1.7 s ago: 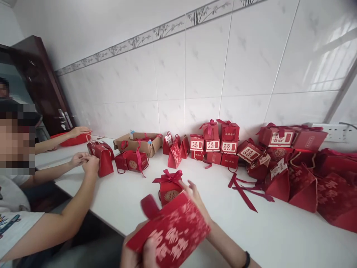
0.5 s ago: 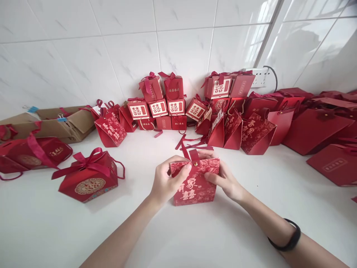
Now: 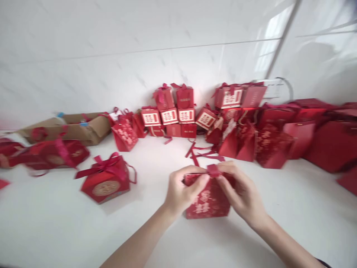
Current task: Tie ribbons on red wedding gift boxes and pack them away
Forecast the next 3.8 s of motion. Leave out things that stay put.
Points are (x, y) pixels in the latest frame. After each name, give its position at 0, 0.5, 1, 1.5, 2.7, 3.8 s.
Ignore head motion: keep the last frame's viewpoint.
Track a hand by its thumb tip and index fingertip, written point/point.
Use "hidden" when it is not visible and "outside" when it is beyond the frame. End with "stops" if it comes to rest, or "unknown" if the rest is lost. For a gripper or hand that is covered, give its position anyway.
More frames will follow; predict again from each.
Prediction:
red floral gift box with calligraphy and loop handle: (208, 196) (213, 199) (216, 199) (209, 196) (217, 200) (216, 199)
left hand: (210, 174)/(213, 174) (217, 180)/(217, 177) (214, 174)/(197, 159) (238, 210)/(219, 170) (213, 175)/(210, 180) (221, 172)/(215, 166)
right hand: (222, 175)/(216, 173) (222, 181)/(216, 177) (228, 189)/(220, 182) unknown

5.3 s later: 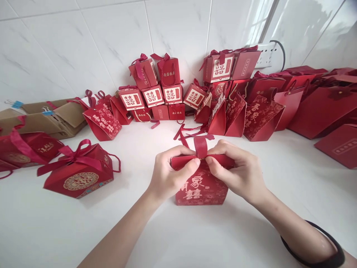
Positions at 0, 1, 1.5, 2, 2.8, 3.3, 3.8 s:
red floral gift box with calligraphy and loop handle: (201, 181) (192, 162) (195, 175) (200, 192) (201, 175) (200, 160) (195, 144)
left hand: (198, 159)/(197, 164) (207, 176)/(199, 162) unknown

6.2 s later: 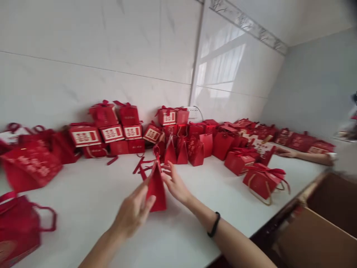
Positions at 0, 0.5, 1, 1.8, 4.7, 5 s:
red floral gift box with calligraphy and loop handle: (156, 190) (174, 184) (215, 194) (234, 212) hidden hidden
left hand: (150, 195)/(152, 177) (158, 202)/(162, 184) (156, 203)/(160, 202) (155, 203)/(158, 207) outside outside
right hand: (160, 171)/(162, 161) (180, 187)/(178, 184) (220, 182)/(218, 184) (240, 184)/(227, 191) outside/(335, 245) outside

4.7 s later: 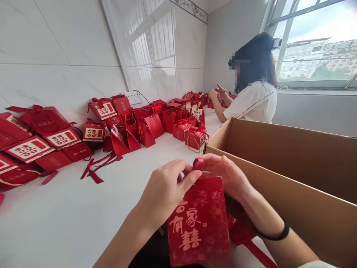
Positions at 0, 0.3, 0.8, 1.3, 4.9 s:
red floral gift box with calligraphy and loop handle: (197, 220) (201, 227) (202, 244) (200, 243) (242, 128)
left hand: (199, 170)/(193, 180) (196, 174)/(190, 180) (194, 180)/(189, 187) (196, 185)/(189, 195) (264, 137)/(272, 124)
right hand: (214, 157)/(191, 164) (193, 163)/(195, 168) (183, 167)/(188, 170) (182, 169)/(187, 172) unknown

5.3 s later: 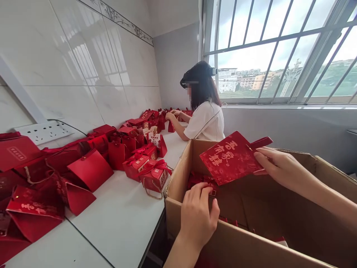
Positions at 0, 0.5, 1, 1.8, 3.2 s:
red floral gift box with calligraphy and loop handle: (230, 159) (231, 192) (232, 195) (235, 194) (240, 187)
left hand: (214, 200)/(216, 190) (225, 183)/(216, 169) (220, 178)/(219, 177) (218, 178)/(221, 175) (205, 209)/(206, 219)
right hand: (251, 153)/(258, 165) (239, 164)/(239, 174) (237, 166)/(239, 179) (240, 166)/(249, 184) (246, 177)/(252, 180)

